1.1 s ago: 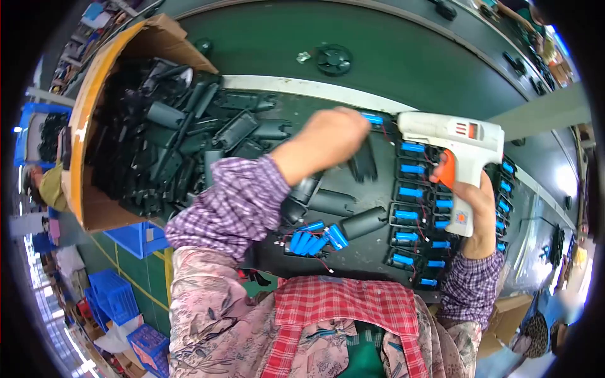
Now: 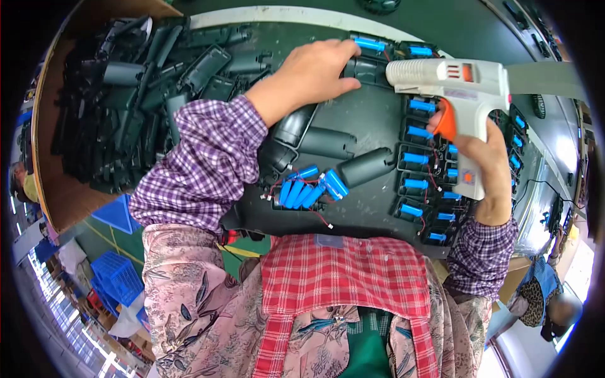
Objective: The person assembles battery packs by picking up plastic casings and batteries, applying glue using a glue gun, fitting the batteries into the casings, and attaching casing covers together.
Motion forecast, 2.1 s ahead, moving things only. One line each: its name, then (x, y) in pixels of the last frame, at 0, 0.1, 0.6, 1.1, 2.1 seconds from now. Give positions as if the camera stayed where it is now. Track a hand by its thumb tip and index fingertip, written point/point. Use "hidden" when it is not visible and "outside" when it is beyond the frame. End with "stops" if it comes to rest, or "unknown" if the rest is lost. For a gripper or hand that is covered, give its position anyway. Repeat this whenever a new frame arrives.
white hot glue gun with orange trigger: (463, 99) (469, 101) (482, 116) (495, 119) (483, 98)
blue battery with wire: (336, 183) (336, 183) (349, 152) (364, 114) (398, 132)
left hand: (354, 81)/(352, 57) (348, 83)/(347, 65) (328, 192)/(331, 187) (366, 128)/(370, 108) (402, 138)/(393, 124)
right hand: (463, 142)/(442, 106) (470, 146)/(447, 107) (477, 166)/(454, 120) (488, 168)/(469, 120) (486, 140)/(448, 92)

